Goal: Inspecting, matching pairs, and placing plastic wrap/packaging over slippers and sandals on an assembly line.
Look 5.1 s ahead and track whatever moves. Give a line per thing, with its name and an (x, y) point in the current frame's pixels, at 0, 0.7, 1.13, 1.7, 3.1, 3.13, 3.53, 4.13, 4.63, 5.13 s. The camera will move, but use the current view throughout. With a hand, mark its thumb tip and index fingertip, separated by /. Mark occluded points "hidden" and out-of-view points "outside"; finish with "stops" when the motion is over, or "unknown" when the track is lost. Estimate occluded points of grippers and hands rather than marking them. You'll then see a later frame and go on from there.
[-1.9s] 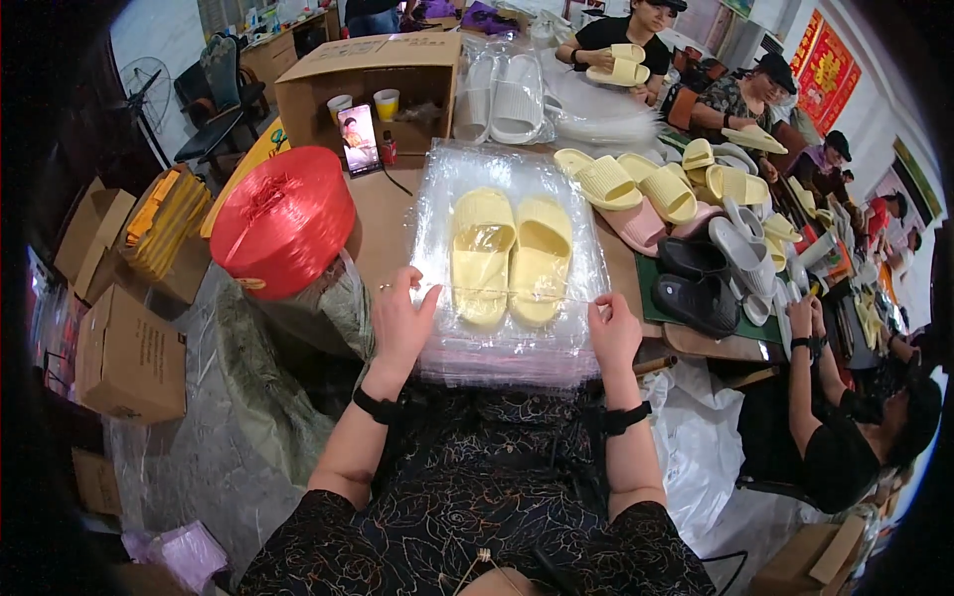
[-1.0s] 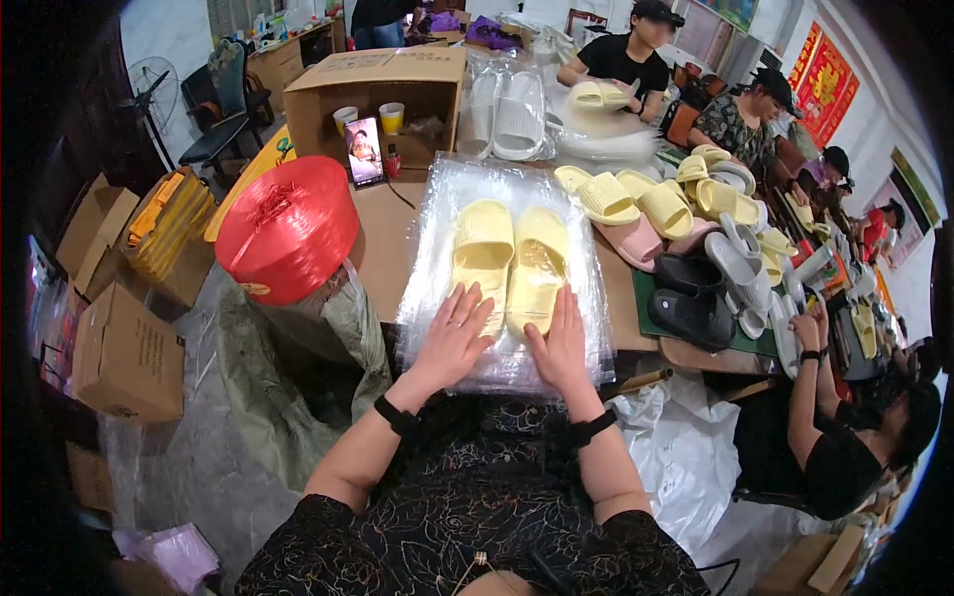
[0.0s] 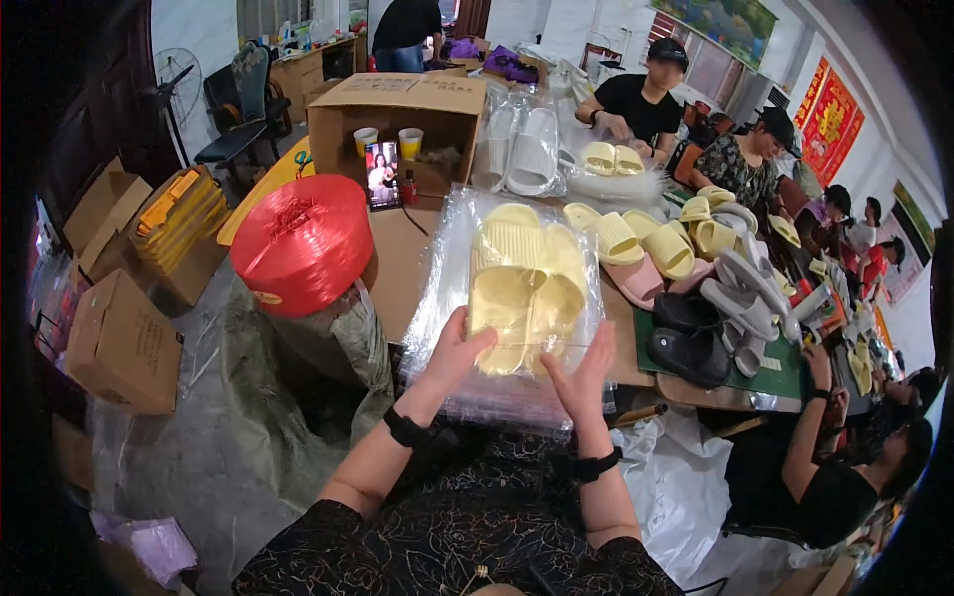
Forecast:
yellow slippers in clear plastic bag: (528, 291) (478, 311) (284, 421) (330, 379) (330, 404) stops
pair of black slippers: (690, 338) (690, 338) (690, 338) (690, 338) (686, 343) (687, 342) (660, 312) (521, 325) (522, 326) (574, 331)
left hand: (496, 330)/(488, 312) (440, 386)/(436, 344) (255, 444)/(258, 425) (316, 373)/(321, 374) (495, 357)/(499, 331) (496, 359)/(500, 333) (494, 358)/(498, 331) (479, 365)/(484, 342) (479, 367)/(485, 342) (500, 380)/(504, 333)
right hand: (547, 356)/(603, 323) (512, 388)/(525, 357) (566, 348)/(566, 347) (568, 355)/(568, 355) (687, 300)/(712, 320) (689, 301)/(713, 323) (668, 292)/(693, 309) (511, 340)/(528, 311) (517, 325)/(541, 321) (577, 328)/(591, 343)

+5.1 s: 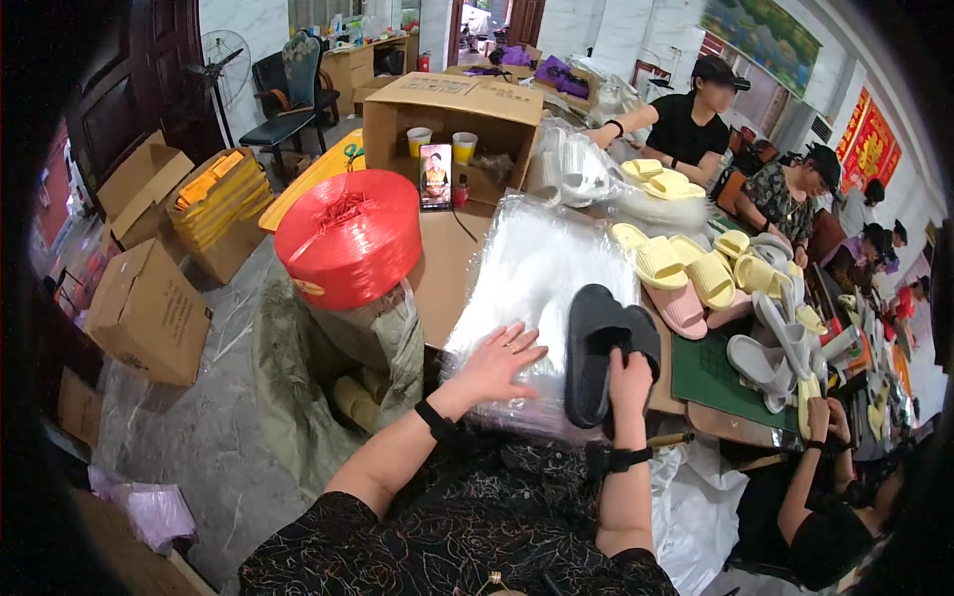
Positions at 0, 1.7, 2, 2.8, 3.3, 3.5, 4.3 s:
pair of black slippers: (611, 352) (571, 358) (564, 315) stops
left hand: (534, 394)/(543, 348) (581, 377)/(601, 360) (578, 377)/(600, 361) (479, 371)/(489, 336) (461, 367)/(481, 357) (460, 364)/(480, 356) (460, 367)/(474, 363)
right hand: (615, 349)/(625, 365) (574, 373)/(586, 382) (560, 325)/(568, 328) (609, 409)/(614, 395) (622, 418)/(616, 406) (614, 428)/(599, 407) (620, 427)/(614, 418)

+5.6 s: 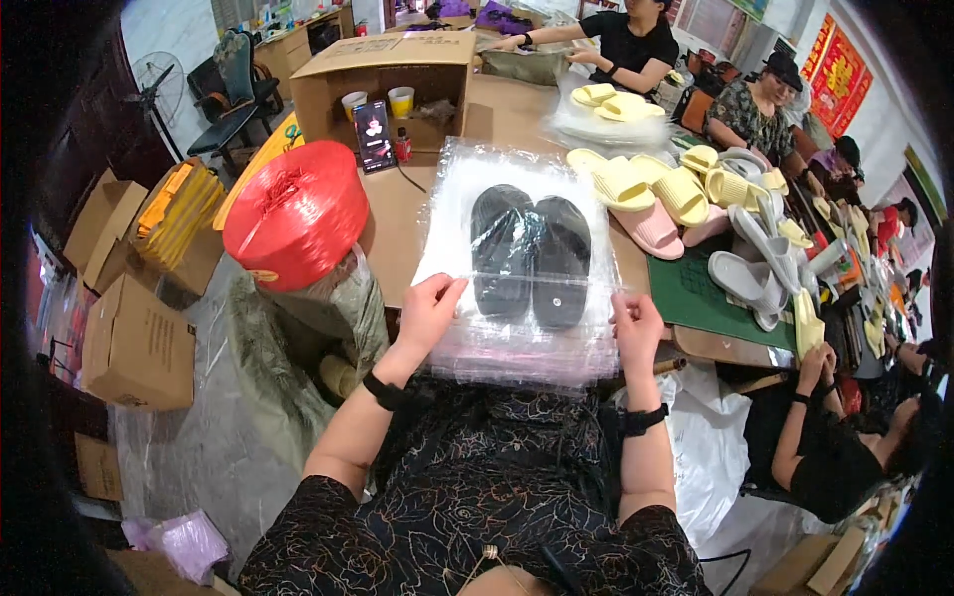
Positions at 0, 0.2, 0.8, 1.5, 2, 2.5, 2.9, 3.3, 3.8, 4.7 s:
pair of black slippers: (531, 256) (530, 256) (532, 252) (532, 248) (545, 246) (561, 242) (359, 321) (324, 403) hidden hidden
clear plastic bag: (525, 250) (524, 250) (526, 244) (528, 238) (546, 241) (564, 238) (361, 321) (326, 402) hidden hidden
left hand: (461, 284)/(456, 294) (463, 290)/(449, 293) (501, 310)/(501, 274) (504, 292)/(470, 267) (523, 300)/(518, 274) (524, 335)/(523, 297) (317, 393)/(318, 367) (309, 408)/(304, 406) (346, 349)/(320, 352) (499, 305)/(500, 271)
right hand: (614, 297)/(619, 306) (599, 305)/(612, 304) (557, 307)/(570, 281) (558, 307)/(574, 280) (581, 314)/(630, 282) (564, 335)/(594, 302) (558, 344)/(577, 311) (565, 337)/(578, 313) (562, 337)/(575, 312) (555, 341)/(570, 312)

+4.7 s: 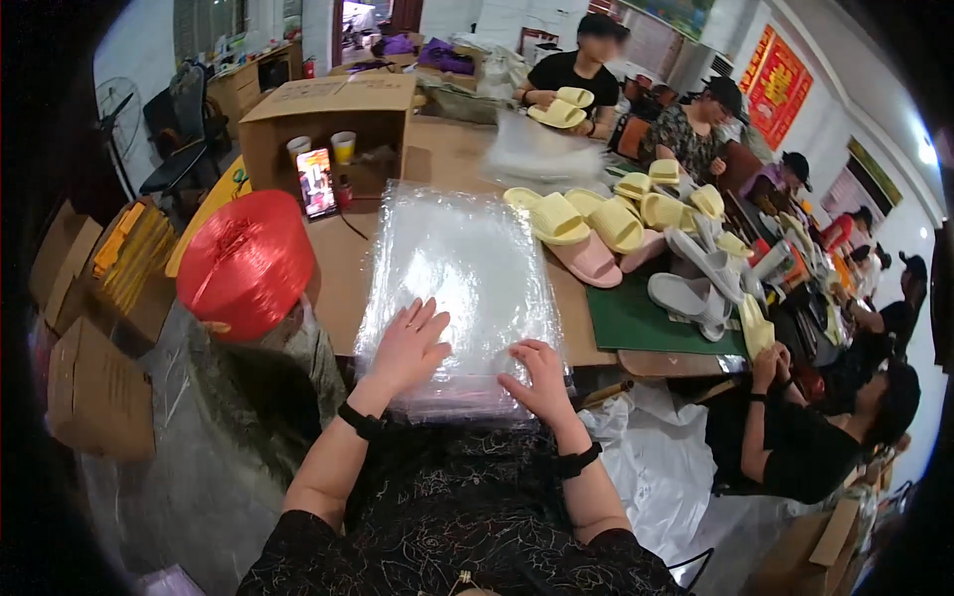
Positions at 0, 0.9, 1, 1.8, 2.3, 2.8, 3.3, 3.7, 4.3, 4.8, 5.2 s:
pair of yellow slippers: (581, 219) (593, 185) (604, 162) (479, 314) (474, 327) (481, 301) (546, 300) (593, 344) (519, 418) (528, 374) (490, 355)
left hand: (447, 347)/(445, 314) (450, 349)/(446, 317) (449, 349)/(445, 317) (445, 344)/(443, 318) (442, 345)/(443, 319) (443, 346)/(441, 316) (459, 358)/(449, 315) (469, 351)/(456, 296) (457, 327)/(459, 321) (463, 325)/(474, 317) (485, 351)/(500, 343)
right hand: (504, 377)/(516, 348) (622, 202)/(624, 195) (643, 186)/(644, 178) (523, 234)/(511, 231) (472, 337)/(491, 313) (475, 296)/(494, 298) (546, 288)/(561, 300) (603, 336)/(609, 349) (538, 418)/(536, 404) (526, 382)/(541, 382) (493, 355)/(510, 357)

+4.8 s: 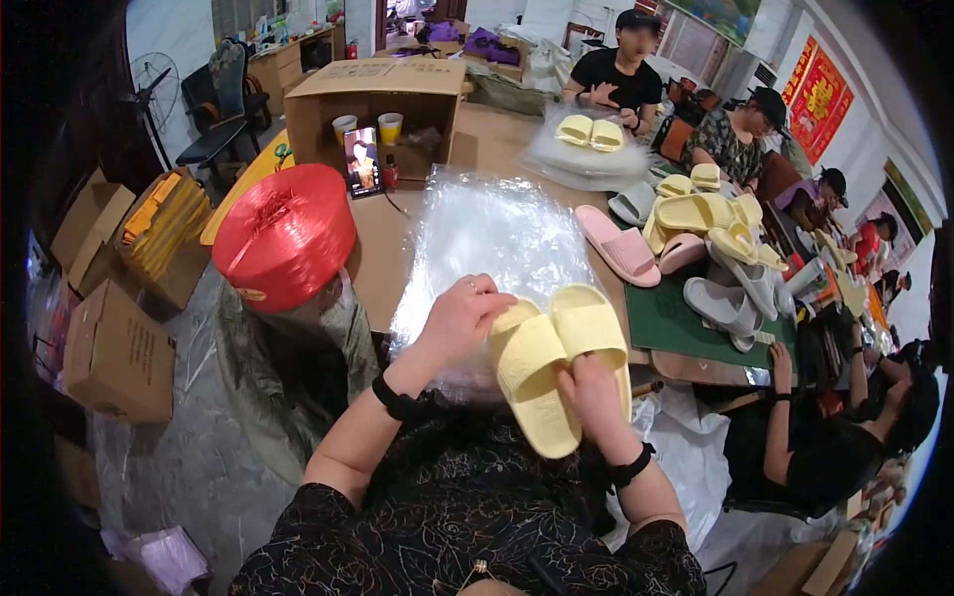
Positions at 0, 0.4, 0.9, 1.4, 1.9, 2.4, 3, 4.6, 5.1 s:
pair of yellow slippers: (560, 365) (524, 343) (521, 256) (515, 268) (515, 268) (514, 279) (515, 277) (523, 266) (556, 261)
clear plastic bag: (499, 276) (501, 278) (515, 279) (507, 286) (510, 290) (511, 285) (509, 274) (522, 262) (560, 257)
left hand: (501, 310)/(513, 303) (522, 337)/(537, 331) (505, 345)/(519, 342) (418, 340)/(441, 310) (430, 361)/(436, 357) (440, 333)/(423, 331) (458, 315)/(465, 295) (492, 303)/(478, 293) (488, 321)/(497, 292)
right hand: (558, 373)/(572, 374) (528, 343)/(543, 346) (517, 250)/(529, 260) (577, 364)/(576, 351) (594, 386)/(586, 373) (601, 341)/(598, 347) (587, 325)/(595, 334) (536, 334)/(570, 301) (553, 338)/(575, 306)

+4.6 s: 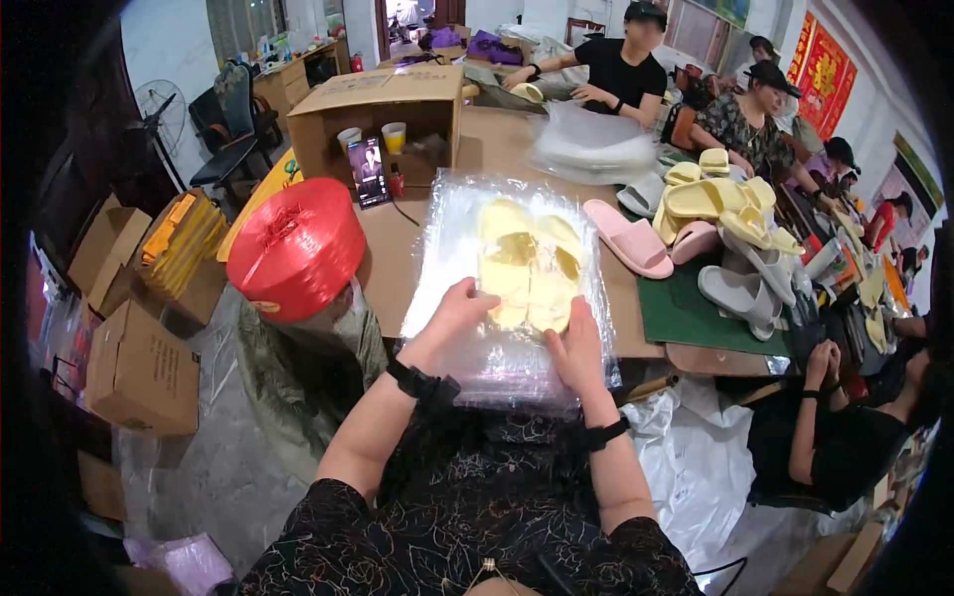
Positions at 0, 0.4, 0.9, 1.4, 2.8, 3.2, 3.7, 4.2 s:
pair of yellow slippers: (529, 265) (559, 258) (420, 321) (333, 415) hidden hidden hidden hidden
clear plastic bag: (525, 261) (559, 253) (425, 315) (337, 418) hidden hidden hidden hidden
pair of pink slippers: (651, 240) (651, 240) (651, 240) (651, 240) (651, 240) (654, 227) (598, 153) (489, 254)
left hand: (500, 303)/(487, 295) (494, 321)/(502, 292) (386, 394)/(394, 362) (305, 437)/(313, 436) (504, 341)/(501, 306) stops
right hand: (547, 332)/(580, 297) (561, 335)/(583, 302) (544, 368)/(555, 330) (550, 349)/(558, 334) (619, 276)/(625, 265) (658, 234)/(659, 234) (692, 153)/(673, 154) (551, 221)/(556, 209)

